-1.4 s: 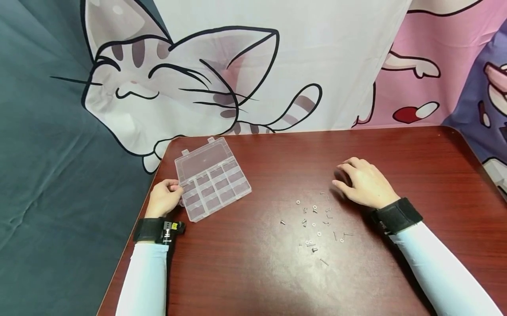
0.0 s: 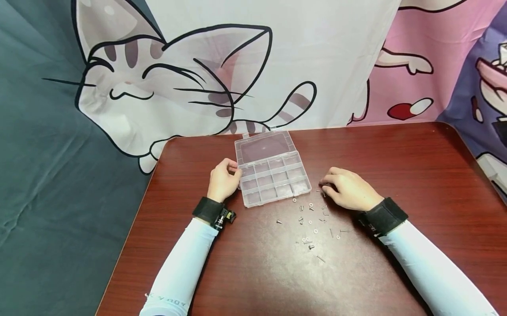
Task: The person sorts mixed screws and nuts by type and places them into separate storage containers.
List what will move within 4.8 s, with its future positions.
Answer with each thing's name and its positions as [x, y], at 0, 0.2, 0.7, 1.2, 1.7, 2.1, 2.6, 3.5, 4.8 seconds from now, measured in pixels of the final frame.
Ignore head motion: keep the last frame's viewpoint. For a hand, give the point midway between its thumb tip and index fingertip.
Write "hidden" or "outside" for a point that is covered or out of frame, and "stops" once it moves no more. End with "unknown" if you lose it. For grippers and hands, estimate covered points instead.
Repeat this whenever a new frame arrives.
clear plastic compartment box: [272, 169] [278, 168] [286, 167] [310, 167] [329, 168] [350, 167] [344, 173] [326, 173] [323, 173]
short metal screw: [279, 222] [279, 222] [279, 222] [279, 222] [279, 222] [279, 222] [279, 221] [272, 201] [300, 165]
left hand: [232, 169] [238, 168] [246, 165] [269, 166] [283, 171] [273, 187] [275, 223] [262, 202] [290, 166]
right hand: [317, 187] [318, 190] [318, 210] [339, 170] [355, 165] [376, 172] [373, 179] [354, 176] [349, 177]

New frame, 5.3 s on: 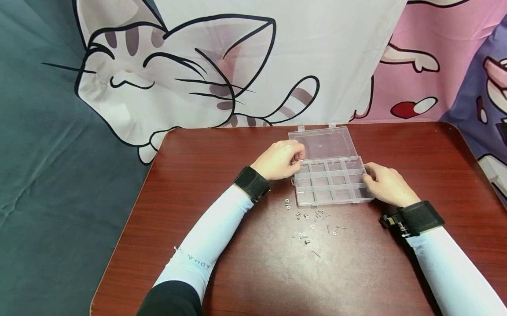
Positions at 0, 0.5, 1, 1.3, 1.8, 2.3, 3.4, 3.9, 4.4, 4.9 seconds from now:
short metal screw: [302, 160] [304, 158] [305, 158] [305, 158] [297, 170] [297, 170] [297, 170] [297, 170] [297, 170] hidden
small metal screw: [288, 204] [288, 204] [288, 204] [288, 204] [288, 204] [288, 204] [287, 203] [287, 203] [287, 198] [293, 175]
left hand: [293, 161] [296, 158] [296, 158] [303, 156] [294, 166] [282, 190] [282, 208] [281, 207] [280, 198] [283, 176]

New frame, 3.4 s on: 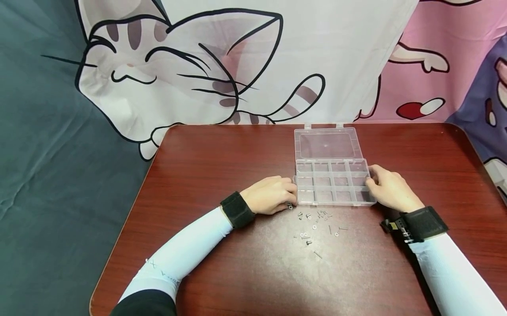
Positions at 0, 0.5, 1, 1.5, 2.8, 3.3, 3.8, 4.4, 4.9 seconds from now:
small metal screw: [290, 204] [290, 203] [290, 198] [296, 176] [308, 162] hidden hidden hidden hidden
left hand: [285, 208] [284, 207] [283, 198] [286, 175] [305, 159] [308, 165] [298, 189] [294, 218] [294, 217]

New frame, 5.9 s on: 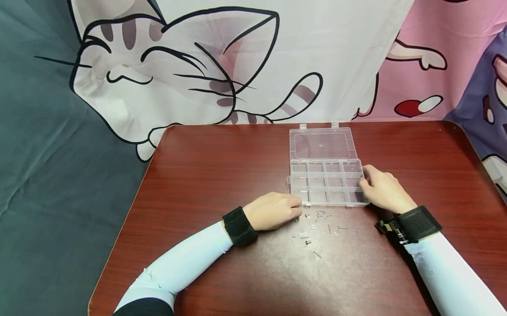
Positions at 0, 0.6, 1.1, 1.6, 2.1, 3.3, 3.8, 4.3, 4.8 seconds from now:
small dark screw: [299, 215] [294, 215] [295, 182] [304, 161] hidden hidden [262, 183] [261, 182] [276, 171]
left hand: [287, 214] [285, 214] [286, 182] [295, 161] [303, 157] [270, 180] [258, 183] [253, 182] [265, 173]

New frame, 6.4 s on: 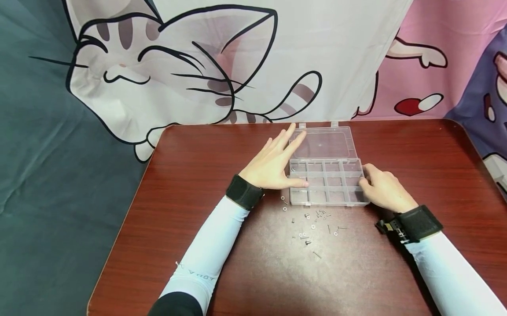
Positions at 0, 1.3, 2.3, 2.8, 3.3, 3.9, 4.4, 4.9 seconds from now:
small metal screw: [293, 220] [295, 222] [295, 221] [296, 205] [294, 169] [301, 155] hidden hidden
left hand: [300, 159] [288, 222] [286, 221] [287, 206] [286, 171] [291, 155] [304, 157] [300, 177]

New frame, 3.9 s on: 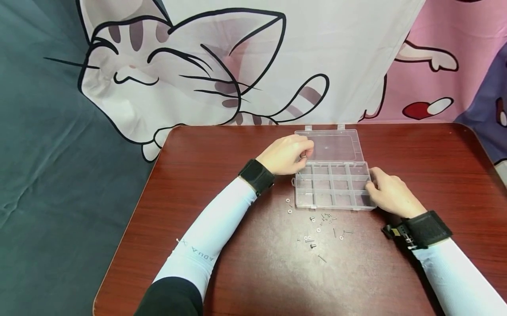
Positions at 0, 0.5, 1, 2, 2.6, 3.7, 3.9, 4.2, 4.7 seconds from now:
thick metal screw: [312, 219] [312, 219] [312, 219] [312, 219] [313, 220] [304, 204] [303, 185] [303, 169] [302, 160]
left hand: [297, 157] [310, 160] [306, 179] [304, 217] [302, 220] [293, 203] [292, 184] [293, 168] [292, 159]

